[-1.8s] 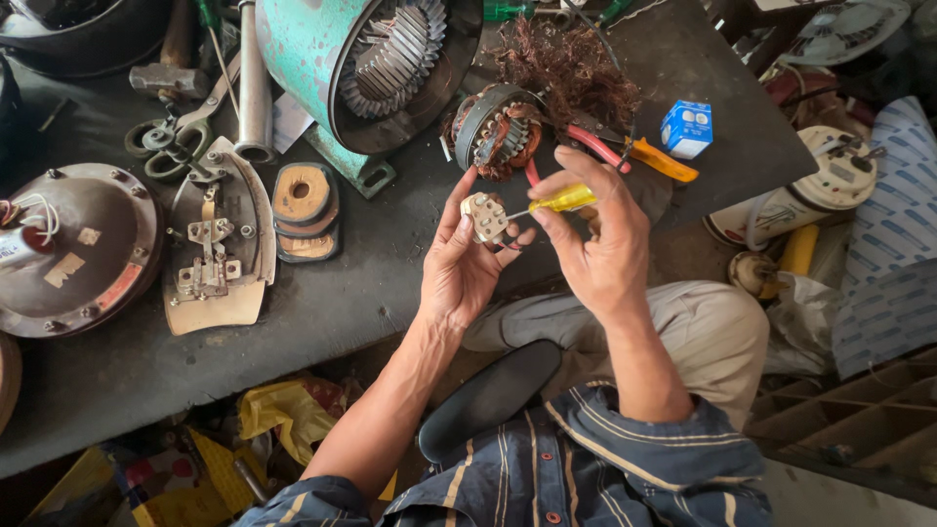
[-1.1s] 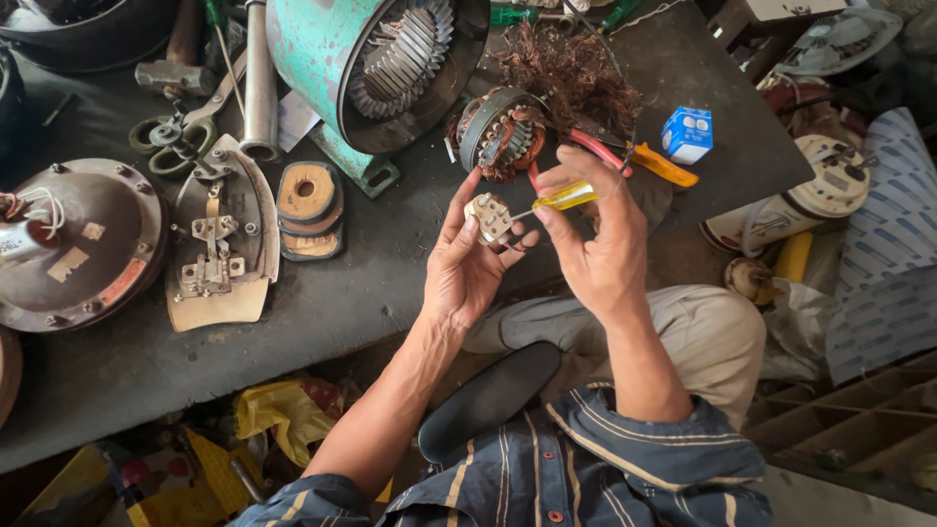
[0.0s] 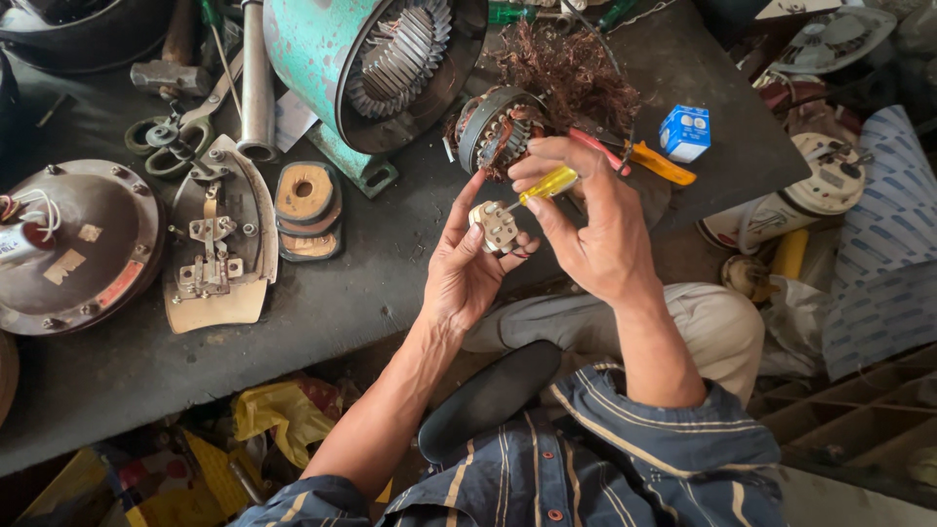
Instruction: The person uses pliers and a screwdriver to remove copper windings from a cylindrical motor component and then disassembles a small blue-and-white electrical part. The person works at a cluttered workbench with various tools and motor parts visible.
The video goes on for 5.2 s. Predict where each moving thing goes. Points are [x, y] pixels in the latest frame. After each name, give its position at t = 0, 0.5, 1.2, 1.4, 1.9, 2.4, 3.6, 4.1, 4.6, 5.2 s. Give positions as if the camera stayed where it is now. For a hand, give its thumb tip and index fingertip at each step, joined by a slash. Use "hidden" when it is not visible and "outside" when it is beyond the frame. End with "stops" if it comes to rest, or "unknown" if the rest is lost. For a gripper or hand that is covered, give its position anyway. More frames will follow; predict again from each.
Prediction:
yellow-handled screwdriver: [545, 187] [554, 187] [552, 185] [552, 185] [549, 182] [552, 179] [549, 176] [548, 171] [563, 167] [530, 228]
right hand: [528, 195]/[540, 142] [533, 198]/[555, 135] [529, 195]/[553, 135] [536, 195]/[552, 139] [522, 193]/[545, 134] [523, 186]/[550, 124] [523, 188]/[550, 125] [526, 184]/[554, 114] [554, 181]/[584, 107] [498, 231]/[500, 200]

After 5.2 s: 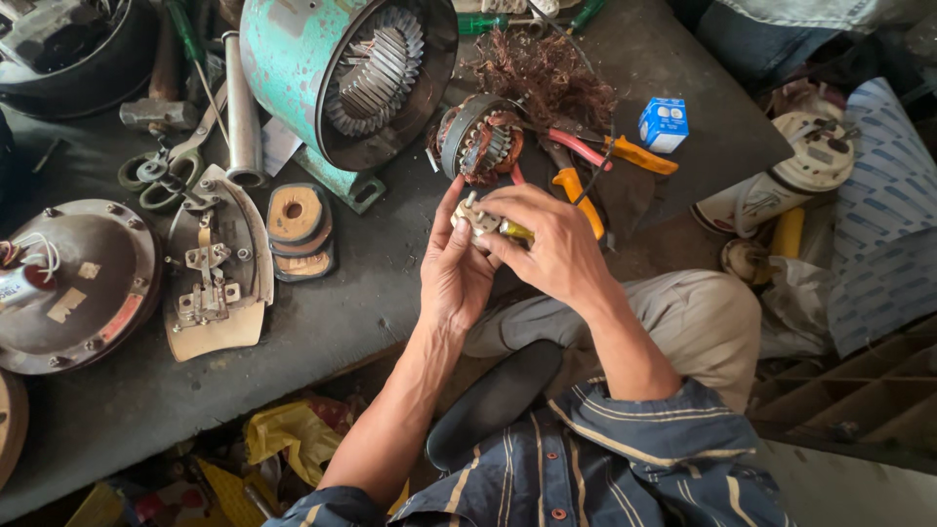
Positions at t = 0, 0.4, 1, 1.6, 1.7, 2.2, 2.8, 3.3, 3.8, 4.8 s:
yellow-handled screwdriver: [514, 230] [535, 200] [519, 200] [531, 194] [531, 193] [530, 210] [538, 214] [539, 218] [550, 229] [588, 246]
white electrical plug base with pins: [477, 218] [497, 201] [494, 207] [498, 206] [497, 205] [496, 209] [496, 204] [496, 213] [499, 221] [503, 226]
white plastic plug cover: [467, 224] [480, 231] [432, 215] [434, 210] [433, 210] [421, 212] stops
left hand: [462, 219]/[459, 178] [484, 222]/[476, 188] [448, 221]/[405, 176] [440, 215]/[400, 174] [441, 217]/[400, 176] [429, 218]/[406, 174] [419, 222]/[403, 178] [508, 240]/[453, 179] [520, 230]/[466, 167] [524, 235]/[449, 170]
right hand: [483, 235]/[483, 205] [510, 201]/[513, 192] [503, 203]/[510, 196] [513, 195]/[512, 183] [513, 195]/[512, 183] [510, 216]/[504, 189] [509, 229]/[507, 188] [515, 235]/[508, 196] [523, 245]/[520, 196] [577, 248]/[595, 237]

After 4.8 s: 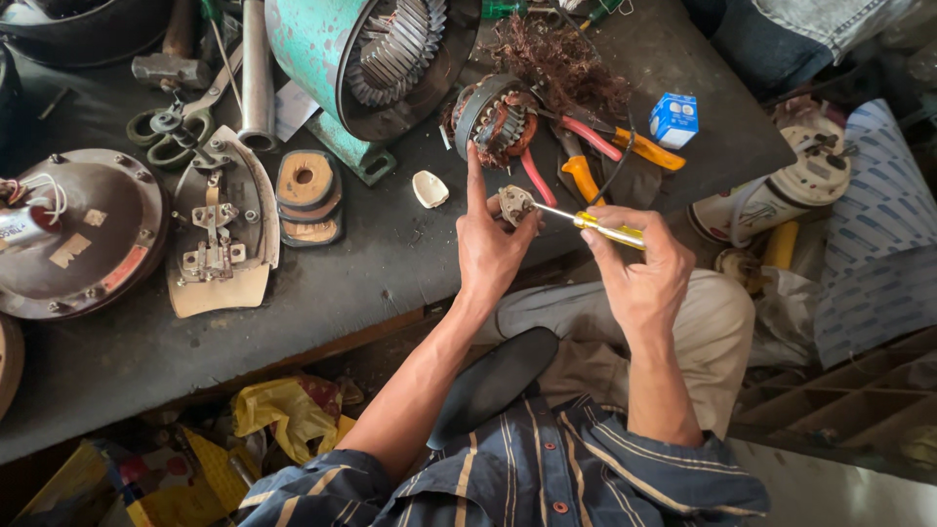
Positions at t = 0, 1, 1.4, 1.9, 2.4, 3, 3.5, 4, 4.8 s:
yellow-handled screwdriver: [597, 225] [575, 233] [586, 232] [588, 230] [591, 230] [588, 231] [586, 226] [569, 254] [546, 246]
left hand: [532, 216]/[463, 145] [533, 217]/[470, 145] [536, 220]/[474, 147] [538, 220]/[474, 147] [540, 221]/[477, 147] [539, 219]/[475, 147] [537, 219]/[495, 149] [538, 223]/[504, 157] [537, 222]/[502, 157]
right hand: [586, 227]/[605, 217] [574, 238]/[578, 221] [579, 233]/[588, 221] [575, 236]/[590, 208] [573, 227]/[599, 206] [574, 230]/[596, 212] [583, 225]/[604, 213] [554, 246]/[562, 239] [544, 262]/[541, 259]

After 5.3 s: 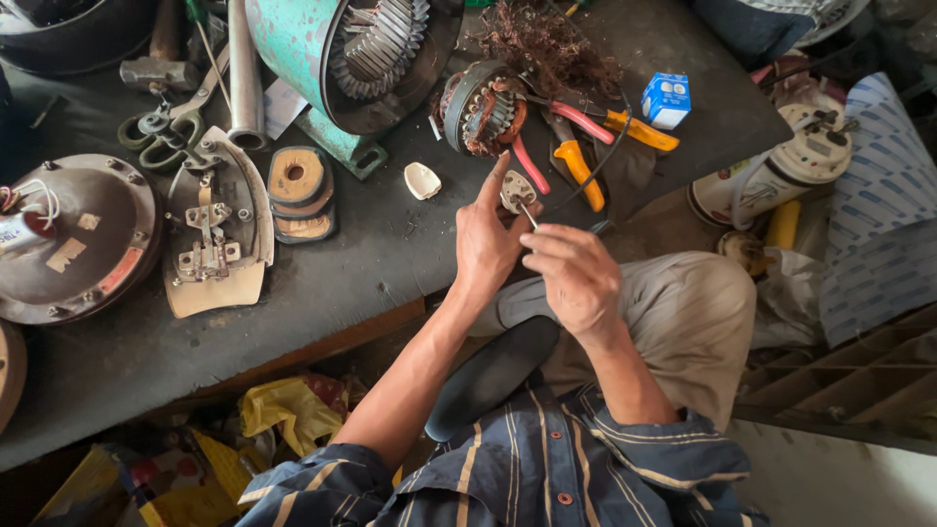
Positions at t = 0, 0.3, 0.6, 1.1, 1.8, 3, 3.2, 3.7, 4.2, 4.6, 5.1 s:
yellow-handled screwdriver: [539, 230] [579, 228] [580, 237] [578, 235] [578, 218] [575, 219] [581, 218] [577, 236] [563, 252] [540, 247] [540, 223]
right hand: [541, 254]/[533, 255] [561, 223]/[569, 213] [569, 234]/[580, 229] [564, 232]/[576, 224] [564, 226]/[568, 203] [563, 227]/[569, 202] [567, 221]/[577, 193] [564, 232]/[578, 219] [552, 243]/[564, 239] [535, 271]/[522, 263] [542, 240]/[539, 251]

